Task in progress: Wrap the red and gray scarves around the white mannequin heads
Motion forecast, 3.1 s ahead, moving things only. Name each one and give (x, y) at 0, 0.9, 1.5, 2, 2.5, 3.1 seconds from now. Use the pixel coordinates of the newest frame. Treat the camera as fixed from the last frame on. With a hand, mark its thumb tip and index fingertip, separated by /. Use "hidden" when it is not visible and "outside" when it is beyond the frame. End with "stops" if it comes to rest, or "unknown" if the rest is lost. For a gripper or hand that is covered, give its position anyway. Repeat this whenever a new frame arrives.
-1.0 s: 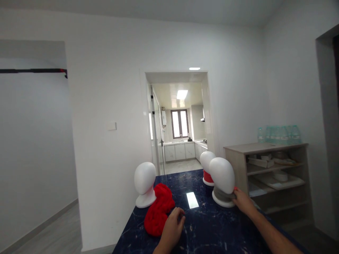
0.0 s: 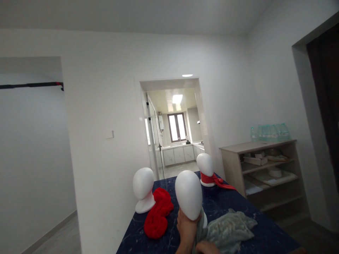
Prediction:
white mannequin head: (190, 200) (190, 199) (191, 199) (190, 198) (191, 199) (138, 198)
gray scarf: (225, 231) (218, 231) (220, 218) (231, 201) (223, 211) (213, 222)
left hand: (197, 215)/(186, 205) (194, 223)/(184, 208) (195, 225)/(186, 207) (195, 226)/(186, 205) (199, 216)/(188, 202) (146, 210)/(144, 206)
right hand: (199, 247)/(198, 252) (213, 214)/(212, 214) (227, 200)/(218, 193) (233, 202)/(229, 201) unknown

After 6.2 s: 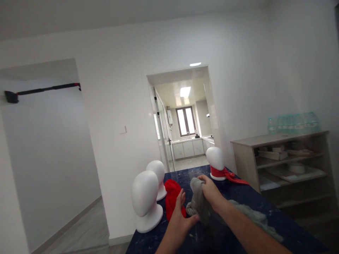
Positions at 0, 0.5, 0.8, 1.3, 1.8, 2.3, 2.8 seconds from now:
white mannequin head: (216, 162) (216, 162) (216, 162) (216, 162) (216, 162) (215, 165) (207, 185)
gray scarf: (204, 205) (195, 215) (184, 204) (171, 190) stops
thin red scarf: (225, 174) (225, 174) (225, 174) (225, 174) (224, 173) (222, 177) (219, 202)
left hand: (197, 215)/(183, 192) (193, 189)/(193, 193) unknown
right hand: (198, 186)/(198, 183) (217, 196)/(214, 188) (226, 201)/(223, 197) (225, 194)/(223, 190) (225, 175)/(227, 168) (223, 175)/(223, 178) (220, 205)/(217, 200)

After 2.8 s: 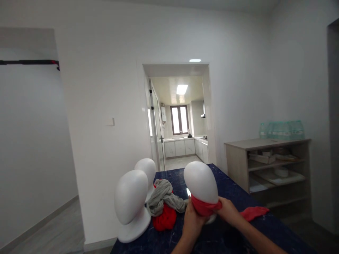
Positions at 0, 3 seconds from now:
white mannequin head: (202, 188) (189, 207)
thin red scarf: (215, 207) (162, 204)
left hand: (208, 217)/(194, 194) (202, 226)/(191, 208)
right hand: (215, 209)/(211, 204) (215, 216)/(208, 217)

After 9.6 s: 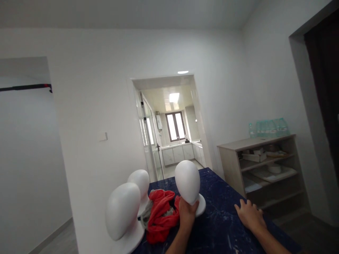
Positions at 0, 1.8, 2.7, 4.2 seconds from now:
thin red scarf: (162, 210) (168, 207) (190, 250) (177, 221)
left hand: (197, 200)/(189, 192) (173, 197)/(175, 196) (178, 173)/(178, 174) (187, 174)/(196, 177)
right hand: (237, 204)/(241, 204) (199, 203)/(192, 219) (202, 180)/(203, 179) (170, 229)/(166, 220)

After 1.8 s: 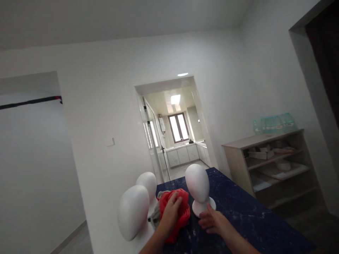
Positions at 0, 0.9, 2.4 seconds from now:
thin red scarf: (177, 207) (201, 247) (187, 219)
left hand: (181, 198)/(183, 197) (185, 174)/(185, 175) (193, 175)/(202, 177)
right hand: (207, 203)/(201, 219) (209, 180)/(209, 179) (181, 228)/(176, 219)

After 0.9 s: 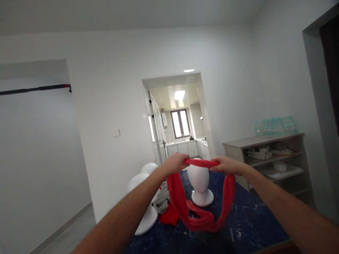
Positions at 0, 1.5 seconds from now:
thin red scarf: (201, 221) (191, 199)
left hand: (188, 165)/(188, 166) (197, 165)/(205, 168)
right hand: (210, 171)/(210, 171) (183, 208)/(179, 201)

